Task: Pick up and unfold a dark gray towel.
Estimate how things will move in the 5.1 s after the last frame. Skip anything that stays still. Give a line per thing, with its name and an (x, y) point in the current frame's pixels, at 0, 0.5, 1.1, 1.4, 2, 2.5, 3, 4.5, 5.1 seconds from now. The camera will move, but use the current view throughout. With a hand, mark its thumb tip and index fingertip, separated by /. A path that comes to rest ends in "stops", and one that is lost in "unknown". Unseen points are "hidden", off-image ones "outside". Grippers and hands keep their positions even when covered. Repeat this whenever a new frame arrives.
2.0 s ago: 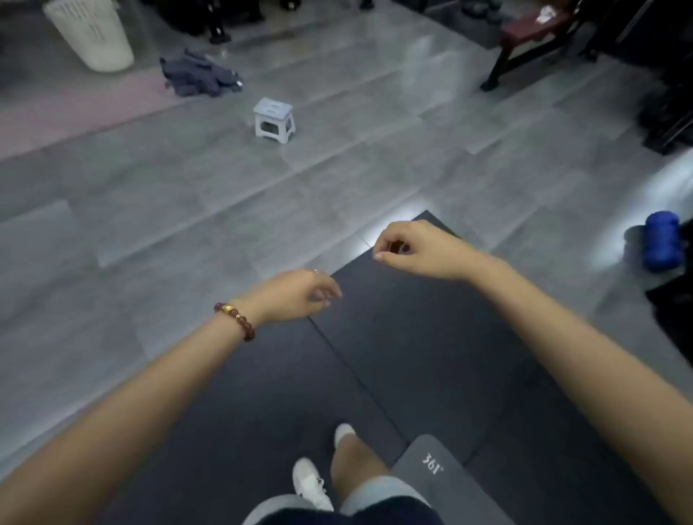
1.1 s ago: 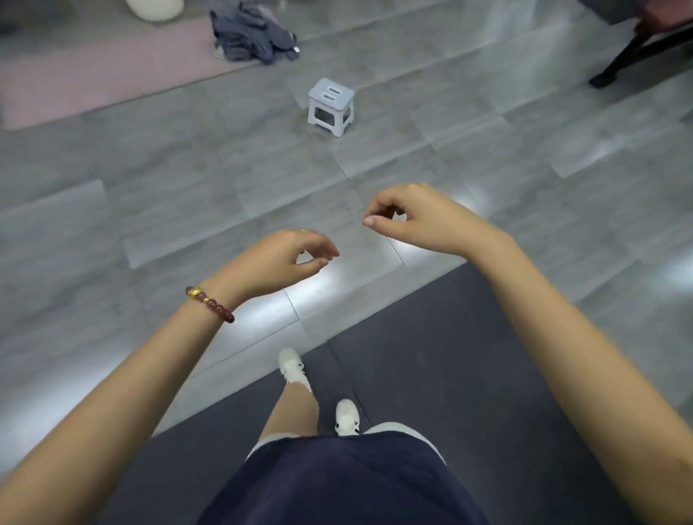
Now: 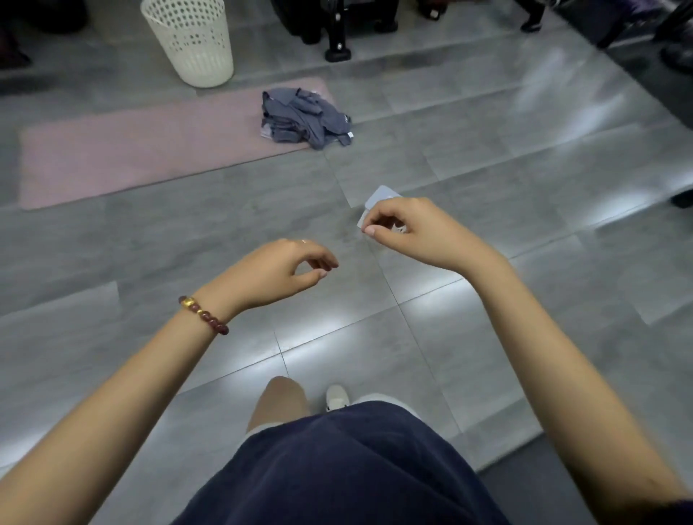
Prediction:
dark gray towel with white logo: (299, 116) (299, 116) (299, 116) (299, 116) (299, 116) (295, 118) (247, 117) (193, 138) (204, 135)
left hand: (323, 274)/(334, 270) (194, 110)/(206, 109) (156, 2)/(165, 3) outside outside (231, 78)/(239, 83) (227, 95)/(216, 71) (177, 129)/(175, 130) (179, 126)/(176, 126)
right hand: (369, 230)/(367, 235) (229, 66)/(229, 74) outside outside (210, 14)/(210, 16) (271, 91)/(284, 89) (221, 79)/(219, 80) (196, 141)/(194, 136) (212, 111)/(214, 110)

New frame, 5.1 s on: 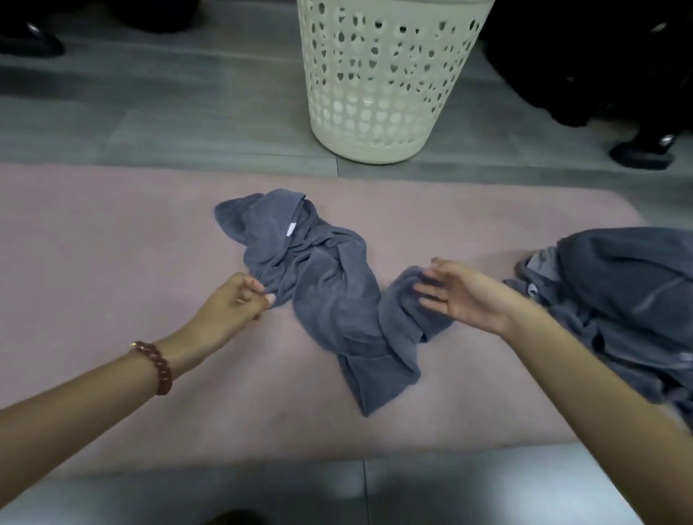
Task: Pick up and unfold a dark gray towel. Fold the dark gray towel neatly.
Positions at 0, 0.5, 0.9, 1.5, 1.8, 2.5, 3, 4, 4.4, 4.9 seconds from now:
dark gray towel with white logo: (334, 290) (339, 298) (339, 296) (343, 272) (341, 273) (343, 267) (362, 254) hidden outside (403, 183)
left hand: (279, 296)/(266, 292) (350, 418)/(375, 402) (315, 324)/(326, 328) (225, 233)/(237, 236) (223, 241)/(235, 239) (206, 229)/(216, 231) (214, 192)/(223, 208) unknown
right hand: (422, 269)/(422, 262) (448, 330)/(459, 299) (467, 317)/(468, 312) (474, 278)/(473, 256) (478, 285)/(476, 260) (492, 250)/(477, 244) (531, 217)/(517, 216) unknown

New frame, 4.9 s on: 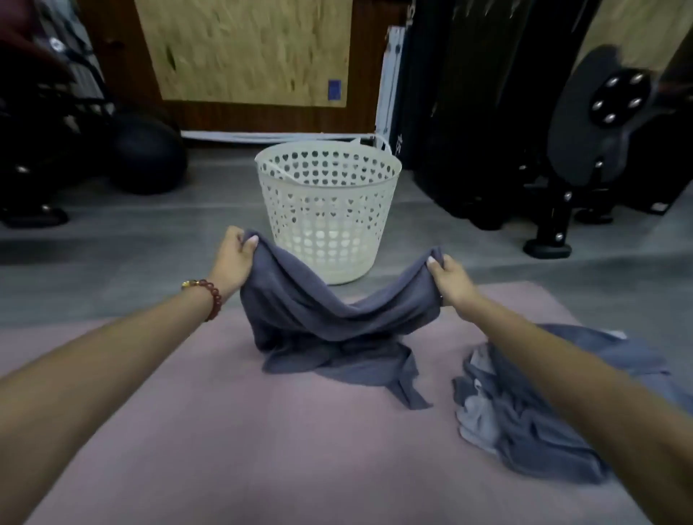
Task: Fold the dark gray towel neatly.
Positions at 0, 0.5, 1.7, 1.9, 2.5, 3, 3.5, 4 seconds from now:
dark gray towel with white logo: (338, 328) (336, 427) (338, 450) (339, 456) (344, 444) (347, 444) (351, 291) (343, 400)
left hand: (253, 236)/(248, 243) (269, 417)/(265, 433) (263, 473)/(272, 464) (272, 457)/(262, 457) (309, 383)/(309, 385) (320, 380)/(322, 383) (254, 240)/(256, 239) (232, 462)/(235, 467)
right hand: (430, 259)/(422, 260) (389, 428)/(399, 448) (417, 469)/(410, 463) (408, 440)/(415, 436) (416, 429)/(422, 433) (395, 428)/(397, 427) (446, 282)/(445, 286) (444, 469)/(443, 473)

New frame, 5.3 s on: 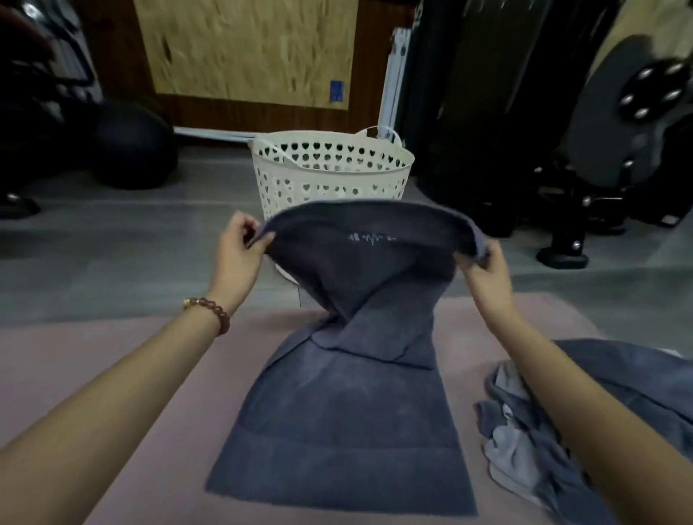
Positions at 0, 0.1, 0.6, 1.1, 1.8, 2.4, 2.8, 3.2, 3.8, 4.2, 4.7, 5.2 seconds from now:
dark gray towel with white logo: (355, 363) (353, 385) (355, 408) (348, 406) (347, 408) (368, 320) (364, 275) (348, 343) (342, 358) (354, 366) (360, 368) (344, 414)
left hand: (269, 233)/(259, 233) (273, 278)/(267, 275) (250, 493)/(249, 468) (240, 452)/(242, 437) (232, 475)/(204, 461) (230, 263)/(240, 246) (192, 164)/(209, 131) (203, 228)/(209, 229) (202, 246)/(208, 248) (230, 270)/(220, 265) (222, 266)/(213, 255) (206, 352)/(200, 362)
right hand: (460, 253)/(469, 252) (471, 291)/(470, 291) (482, 471)/(466, 462) (466, 471)/(457, 454) (454, 497)/(474, 484) (494, 275)/(495, 273) (549, 176)/(551, 162) (521, 245)/(514, 234) (508, 272)/(505, 274) (517, 283)/(515, 281) (522, 288)/(520, 283) (459, 399)/(463, 384)

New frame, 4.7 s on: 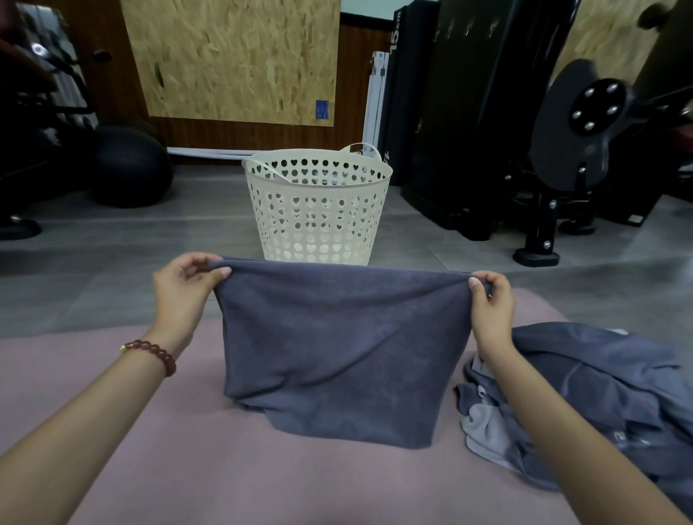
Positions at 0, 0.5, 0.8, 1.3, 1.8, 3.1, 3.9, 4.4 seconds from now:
dark gray towel with white logo: (344, 349) (334, 393) (338, 320) (343, 337) (335, 436) (336, 455) (334, 422) (335, 425)
left hand: (226, 269)/(220, 259) (212, 346)/(207, 353) (222, 215)/(226, 214) (219, 347)/(220, 343) outside (264, 340)/(248, 333) (256, 334)/(251, 325) (254, 344)/(244, 332)
right hand: (476, 277)/(474, 273) (432, 377)/(436, 366) (448, 243)/(449, 241) (462, 369)/(466, 366) outside (401, 338)/(416, 335) (409, 336)/(406, 328) (401, 343)/(414, 335)

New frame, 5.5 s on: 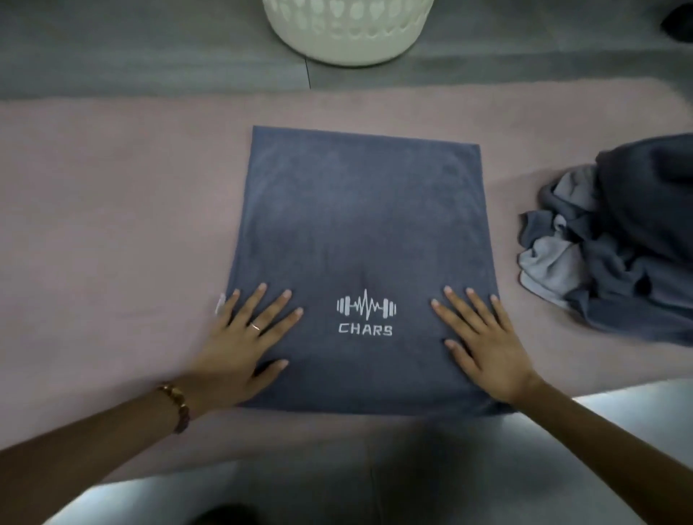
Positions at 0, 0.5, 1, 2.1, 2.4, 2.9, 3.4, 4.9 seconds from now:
dark gray towel with white logo: (365, 276) (365, 276) (366, 277) (369, 250) (367, 262) (373, 322) (368, 277) (364, 266)
left hand: (287, 353)/(295, 309) (240, 407)/(272, 370) (219, 388)/(271, 370) (277, 323)/(259, 313) (237, 381)/(262, 362) (236, 350)/(218, 336) (254, 224)/(248, 240) (287, 239)/(283, 206)
right hand: (446, 336)/(434, 299) (472, 415)/(454, 371) (505, 417)/(482, 379) (479, 327)/(480, 309) (502, 382)/(496, 380) (536, 383)/(510, 335) (486, 230)/(489, 238) (437, 254)/(446, 220)

